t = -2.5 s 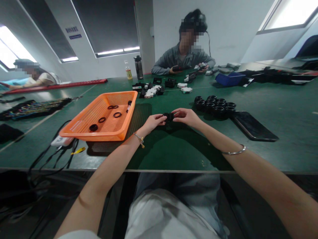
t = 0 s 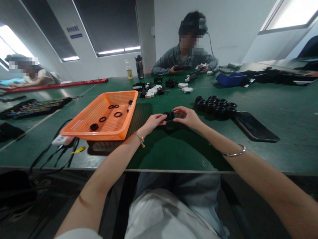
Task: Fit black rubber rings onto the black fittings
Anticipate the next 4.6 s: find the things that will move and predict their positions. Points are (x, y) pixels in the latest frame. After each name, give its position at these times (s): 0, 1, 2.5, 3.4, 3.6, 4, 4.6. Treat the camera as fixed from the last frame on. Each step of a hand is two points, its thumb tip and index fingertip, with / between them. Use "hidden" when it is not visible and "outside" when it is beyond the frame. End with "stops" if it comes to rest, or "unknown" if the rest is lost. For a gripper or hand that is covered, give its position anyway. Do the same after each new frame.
left hand: (166, 116)/(167, 117) (168, 117)/(167, 117) (168, 117)/(167, 117) (169, 122)/(167, 113) (168, 117)/(166, 115) (168, 116)/(170, 119) (175, 123)/(173, 115)
right hand: (173, 120)/(171, 112) (173, 121)/(170, 114) (172, 120)/(170, 114) (172, 116)/(171, 116) (172, 118)/(170, 113) (171, 116)/(170, 115) (178, 111)/(176, 117)

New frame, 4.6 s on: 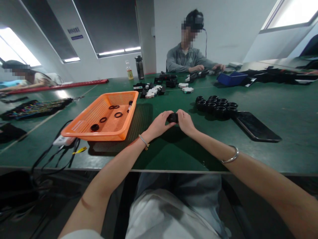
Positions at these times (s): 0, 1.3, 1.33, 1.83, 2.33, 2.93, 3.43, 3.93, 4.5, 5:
left hand: (175, 123)/(173, 115) (164, 110)/(169, 121) (164, 110)/(169, 121) (164, 111)/(168, 117) (166, 108)/(171, 120) (162, 111)/(168, 120) (166, 110)/(168, 117) (163, 110)/(169, 121) (162, 110)/(167, 120) (171, 114)/(167, 111)
right hand: (178, 111)/(177, 117) (169, 117)/(169, 118) (168, 118)/(169, 118) (174, 111)/(170, 115) (170, 115)/(170, 117) (173, 114)/(169, 116) (175, 110)/(171, 116) (171, 116)/(169, 117) (172, 112)/(169, 116) (169, 122)/(167, 115)

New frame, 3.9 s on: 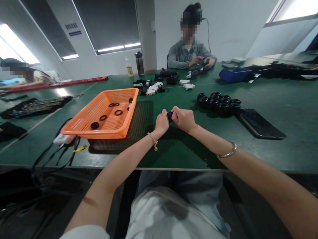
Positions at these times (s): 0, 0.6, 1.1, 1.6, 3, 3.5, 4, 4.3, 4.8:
black cylindrical fitting with ring: (169, 117) (170, 115) (174, 112) (205, 104) (203, 100) stops
black threaded fitting: (131, 101) (131, 101) (131, 101) (131, 101) (131, 101) (125, 107) (116, 100) (157, 82) (178, 104)
round black fitting nut: (94, 125) (94, 125) (94, 125) (94, 125) hidden hidden hidden hidden (168, 114)
left hand: (164, 107)/(170, 118) (162, 107)/(168, 118) (172, 111)/(168, 108) (173, 116)/(172, 108) unknown
right hand: (171, 113)/(170, 115) (172, 110)/(169, 113) (170, 119)/(168, 112) (198, 110)/(202, 103) (191, 108)/(193, 103) (191, 110)/(191, 105) (189, 110)/(188, 105) (179, 104)/(173, 107) (175, 106)/(174, 107)

